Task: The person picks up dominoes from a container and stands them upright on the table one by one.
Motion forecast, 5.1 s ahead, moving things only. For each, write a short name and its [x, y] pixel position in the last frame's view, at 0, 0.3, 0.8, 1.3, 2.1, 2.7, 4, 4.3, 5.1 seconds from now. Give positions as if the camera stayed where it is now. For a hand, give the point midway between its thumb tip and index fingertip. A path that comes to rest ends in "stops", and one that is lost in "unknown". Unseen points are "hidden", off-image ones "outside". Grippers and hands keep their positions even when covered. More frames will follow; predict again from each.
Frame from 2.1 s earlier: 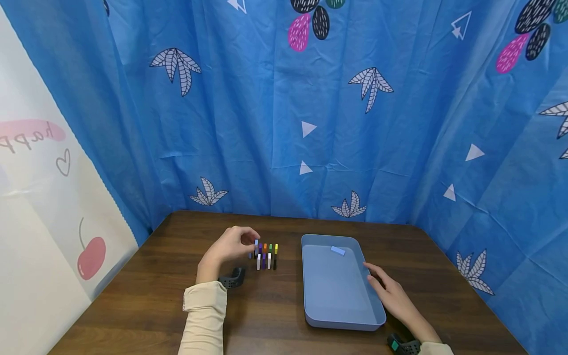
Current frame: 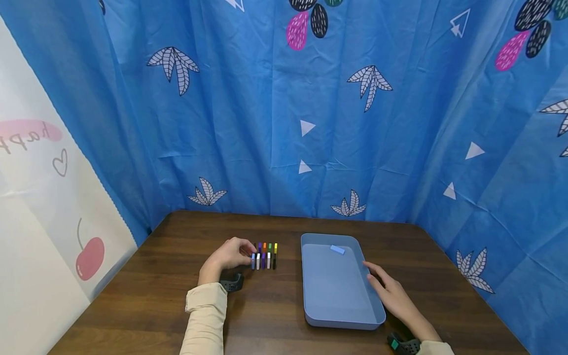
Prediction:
left hand: [251, 262] [250, 259] [254, 247] [271, 239] [292, 239] [308, 247] [338, 247] [342, 249] [348, 261]

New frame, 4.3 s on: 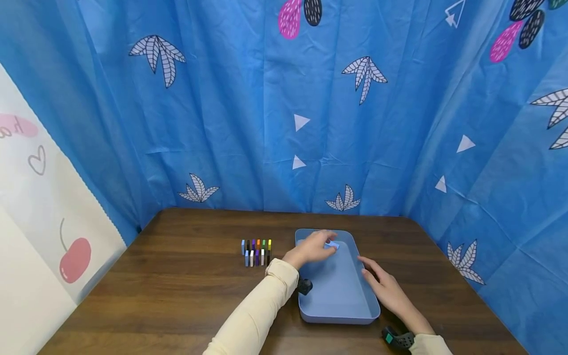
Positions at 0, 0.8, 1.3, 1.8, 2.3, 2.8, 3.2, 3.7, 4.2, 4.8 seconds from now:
light blue domino: [332, 245] hidden hidden [338, 260] [341, 260] [339, 258] [336, 258] [337, 262] [331, 261] [315, 255]
left hand: [338, 244] [344, 256] [341, 259] [342, 266] [347, 265] [349, 264] [348, 265] [344, 268] [335, 266] [318, 260]

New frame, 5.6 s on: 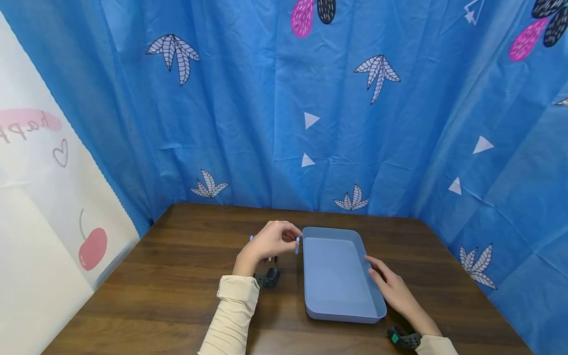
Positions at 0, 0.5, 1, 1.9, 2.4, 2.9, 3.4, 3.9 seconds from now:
light blue domino: [297, 246] [294, 238] [279, 230] [252, 238] [249, 246] [249, 252] stops
left hand: [299, 243] [295, 235] [279, 228] [251, 236] [247, 244] [247, 250] [247, 252] [246, 244]

